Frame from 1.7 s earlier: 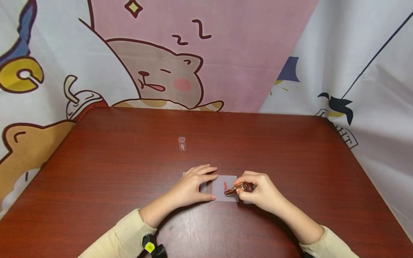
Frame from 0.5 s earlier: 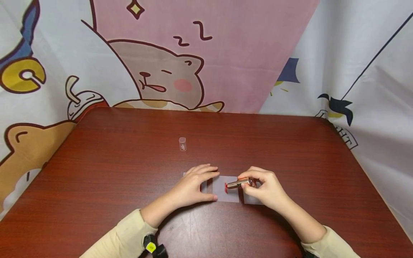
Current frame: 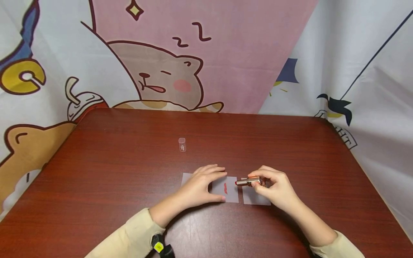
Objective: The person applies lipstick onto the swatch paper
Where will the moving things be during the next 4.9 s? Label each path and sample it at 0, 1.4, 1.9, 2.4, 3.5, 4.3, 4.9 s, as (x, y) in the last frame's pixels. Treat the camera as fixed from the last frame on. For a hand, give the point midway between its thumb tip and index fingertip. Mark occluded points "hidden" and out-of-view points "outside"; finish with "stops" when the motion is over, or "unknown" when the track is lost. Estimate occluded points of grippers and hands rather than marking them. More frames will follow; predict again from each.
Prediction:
gold tube of red lipstick: (250, 181) (271, 182) (270, 182) (268, 183) (269, 184) (268, 189) (267, 191)
left hand: (231, 187) (254, 190) (253, 190) unknown
right hand: (256, 182) (278, 182) (276, 182) (273, 182) (271, 184) (271, 190) (271, 191)

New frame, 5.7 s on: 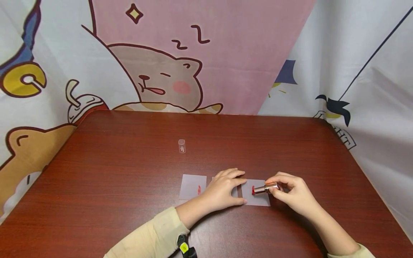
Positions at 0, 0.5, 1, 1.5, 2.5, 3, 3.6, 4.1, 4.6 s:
gold tube of red lipstick: (267, 188) (269, 184) (269, 180) (266, 172) (259, 157) (253, 154) (245, 152) (235, 148) (231, 150)
left hand: (252, 191) (252, 189) (248, 180) (244, 169) (241, 156) (239, 153) (234, 149) (229, 145) (230, 146)
right hand: (273, 188) (275, 184) (277, 180) (275, 172) (267, 158) (261, 154) (253, 152) (245, 150) (241, 153)

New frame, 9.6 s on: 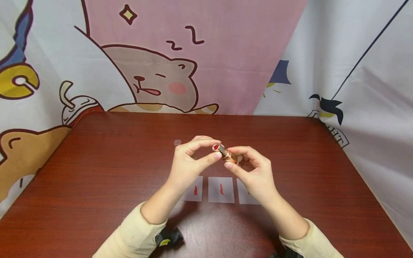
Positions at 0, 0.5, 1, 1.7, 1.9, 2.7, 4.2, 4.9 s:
left hand: (225, 149) (217, 142) (199, 129) (193, 128) (191, 129) (185, 135) (183, 143) (186, 138)

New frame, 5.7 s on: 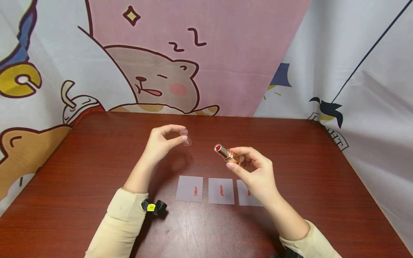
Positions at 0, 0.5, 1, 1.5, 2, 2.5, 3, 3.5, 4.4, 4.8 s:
clear plastic lipstick cap: (186, 138) (188, 134) (189, 133) (192, 134) (196, 138) (199, 140) (203, 142) (208, 145) (216, 150) (217, 151)
left hand: (190, 134) (192, 129) (191, 128) (193, 130) (196, 133) (198, 136) (203, 137) (208, 140) (217, 146) (218, 147)

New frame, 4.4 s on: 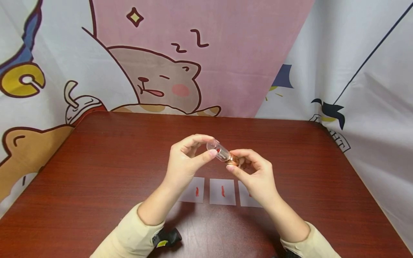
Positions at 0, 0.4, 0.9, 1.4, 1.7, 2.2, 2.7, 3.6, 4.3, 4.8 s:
gold tube of red lipstick: (228, 158) (227, 157) (228, 157) (229, 158) (228, 157) (228, 155) (230, 148) (238, 146) (247, 154) (251, 161)
clear plastic lipstick cap: (219, 150) (220, 152) (221, 152) (221, 152) (221, 151) (222, 149) (225, 142) (237, 138) (247, 147) (253, 154)
left hand: (219, 146) (220, 148) (222, 148) (222, 148) (222, 147) (223, 145) (228, 138) (243, 134) (255, 143) (259, 150)
right hand: (234, 161) (234, 161) (235, 160) (234, 161) (235, 160) (235, 159) (236, 152) (241, 148) (249, 156) (254, 163)

